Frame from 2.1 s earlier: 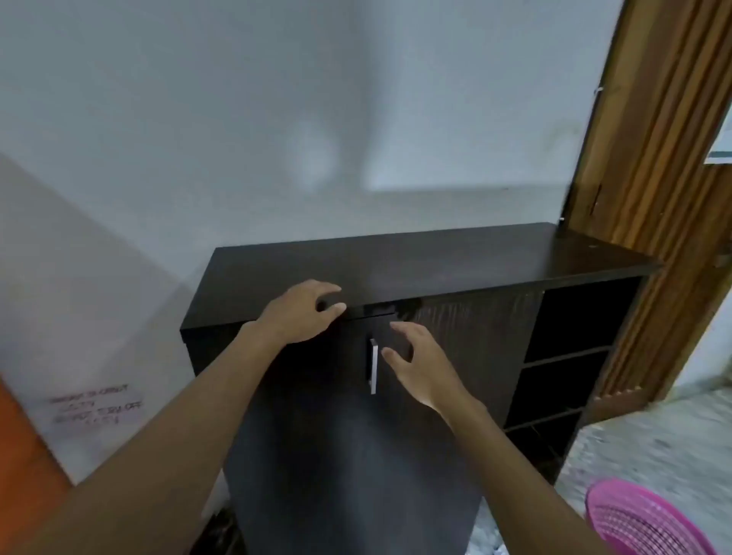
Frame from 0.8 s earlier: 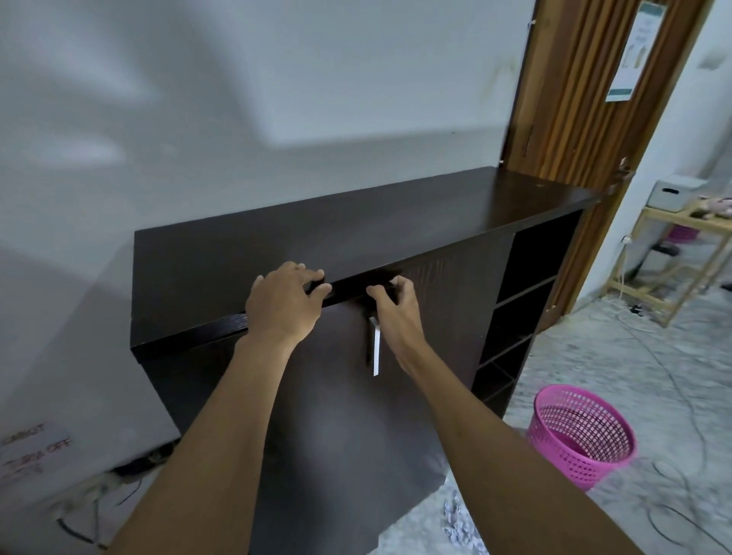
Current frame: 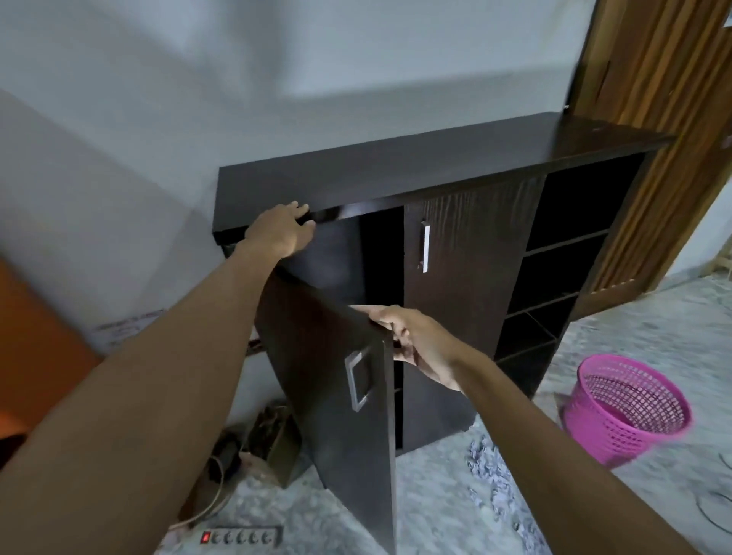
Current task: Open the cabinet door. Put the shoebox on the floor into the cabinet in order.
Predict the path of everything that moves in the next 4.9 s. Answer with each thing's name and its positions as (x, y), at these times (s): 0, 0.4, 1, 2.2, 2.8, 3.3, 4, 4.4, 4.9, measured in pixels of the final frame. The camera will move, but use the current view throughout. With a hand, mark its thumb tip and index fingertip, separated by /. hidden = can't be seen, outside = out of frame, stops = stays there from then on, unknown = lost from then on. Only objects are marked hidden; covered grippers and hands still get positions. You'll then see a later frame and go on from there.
dark cabinet door, left-hinged: (337, 400) (273, 469) (196, 387) stops
dark cabinet door, right-hinged: (457, 315) (457, 315) (457, 315) (467, 317) (541, 345) (547, 342) (546, 335) (525, 413) (525, 413)
left hand: (311, 219)/(305, 203) (283, 236)/(284, 215) (327, 212)/(323, 200) (403, 192)/(396, 185) (422, 191)/(417, 194) (471, 207)/(453, 182) (506, 237)/(489, 209) (633, 438)/(637, 438) outside
right hand: (372, 315)/(342, 313) (237, 378)/(237, 333) (380, 280)/(378, 266) (440, 233)/(437, 240) (645, 234)/(608, 254) (694, 226)/(686, 220) (672, 321)/(699, 288) outside/(724, 514) outside

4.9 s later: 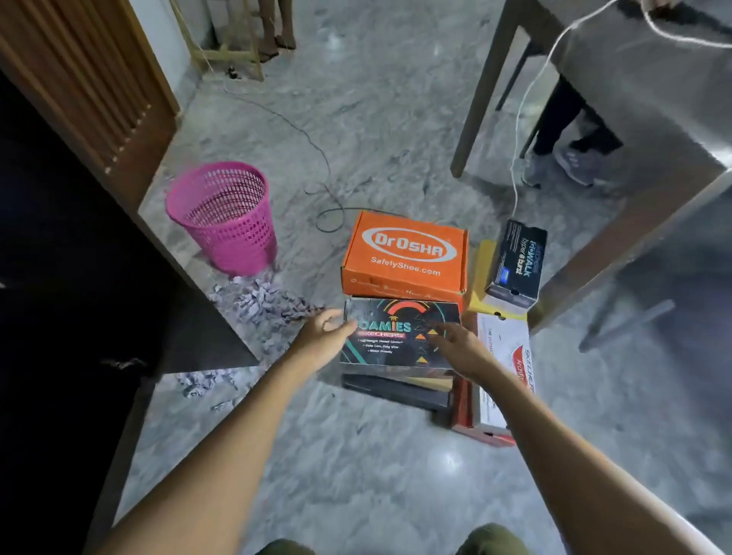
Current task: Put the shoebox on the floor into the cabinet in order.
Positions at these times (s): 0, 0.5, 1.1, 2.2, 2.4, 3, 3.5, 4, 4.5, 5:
black Foamies shoebox: (398, 336) (395, 361) (374, 386) (90, 538) outside outside outside outside outside outside
left hand: (358, 317)/(347, 309) (347, 338)/(343, 342) (321, 366)/(322, 364) outside outside outside outside outside (44, 550)/(50, 550) (225, 410)/(230, 404)
right hand: (427, 336)/(430, 328) (446, 339)/(449, 335) (431, 359)/(431, 351) (156, 422)/(145, 417) (134, 448)/(130, 440) (102, 494)/(95, 478) (50, 520)/(56, 484) (17, 545)/outside (85, 481)/(78, 470) (270, 397)/(268, 387)

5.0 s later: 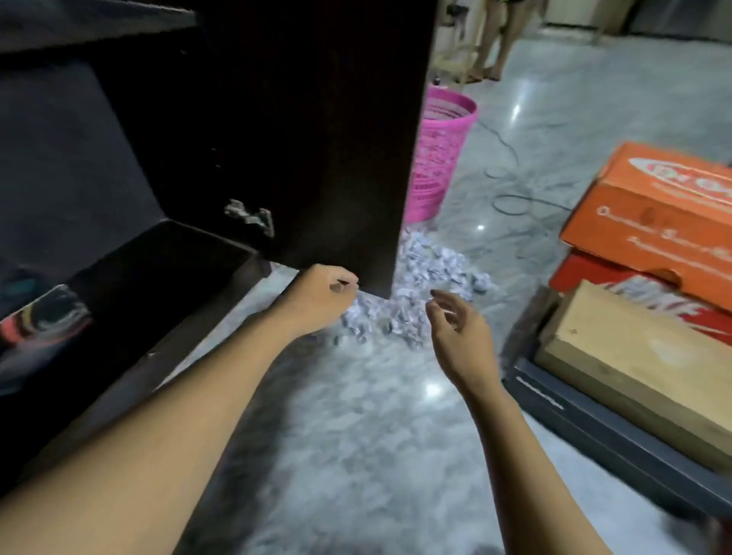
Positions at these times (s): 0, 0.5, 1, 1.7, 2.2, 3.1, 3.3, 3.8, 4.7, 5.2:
tan shoebox with diamond logo: (652, 366) (656, 358) (643, 376) (538, 278) (461, 265) outside outside outside outside outside
left hand: (353, 287)/(361, 288) (583, 319)/(550, 304) (559, 323)/(553, 335) (427, 238)/(425, 251) (348, 228)/(343, 230) outside outside outside outside (215, 275)/(228, 277)
right hand: (430, 300)/(427, 290) (701, 373)/outside outside (642, 329)/(620, 315) (581, 296)/(561, 276) (121, 215)/(131, 225) (50, 240)/(78, 247) outside/(37, 253) (23, 270)/(27, 253) (305, 278)/(302, 265)

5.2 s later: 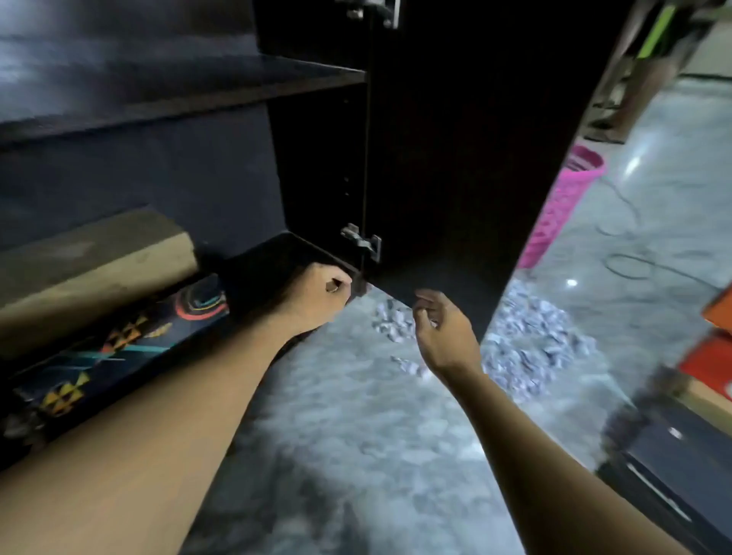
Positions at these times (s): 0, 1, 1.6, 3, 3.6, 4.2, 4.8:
dark Onitsuka Tiger shoebox: (675, 481) outside outside (204, 218) (78, 221) (53, 205) (187, 209)
left hand: (342, 289)/(351, 292) (701, 476)/(653, 439) (617, 440)/(598, 444) (99, 232)/(26, 244) (6, 270)/outside (0, 264)/outside (256, 279)/(263, 281)
right hand: (417, 306)/(415, 293) outside outside (341, 199)/(325, 210) (189, 190)/(203, 201) (144, 223)/(173, 195) (280, 231)/(275, 227)

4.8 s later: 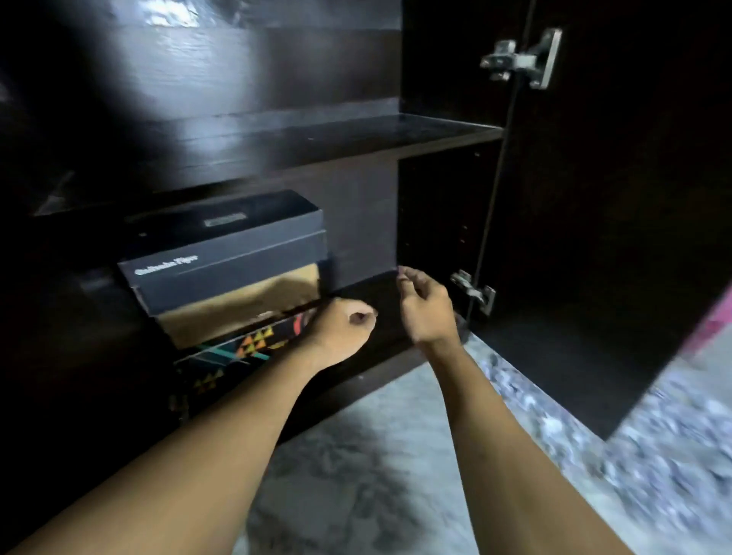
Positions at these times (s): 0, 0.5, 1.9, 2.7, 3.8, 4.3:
white and red Skechers ArchFit shoebox: hidden hidden hidden outside (460, 310) (421, 288)
left hand: (372, 319)/(377, 322) outside unknown
right hand: (400, 278)/(395, 272) outside unknown

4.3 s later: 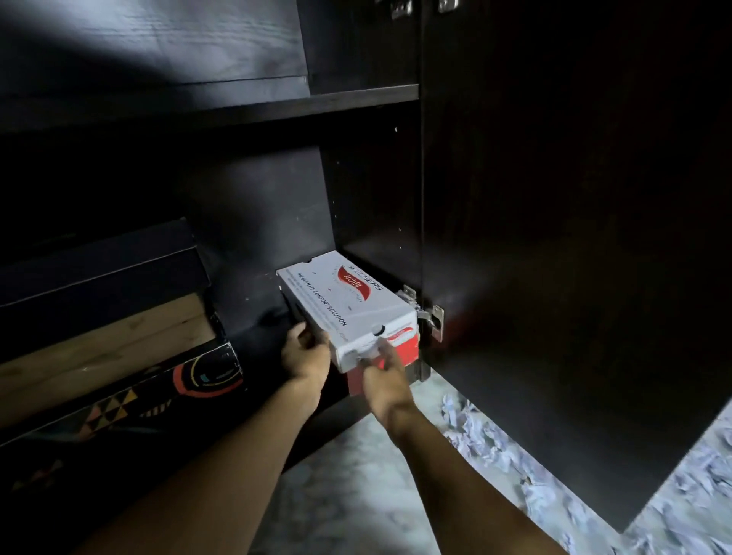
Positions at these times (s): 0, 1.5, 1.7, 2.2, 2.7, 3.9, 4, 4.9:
white and red Skechers ArchFit shoebox: (349, 315) hidden hidden hidden hidden (137, 345) stops
red GoWalk 4 shoebox: hidden hidden hidden hidden hidden outside (503, 491) (361, 301)

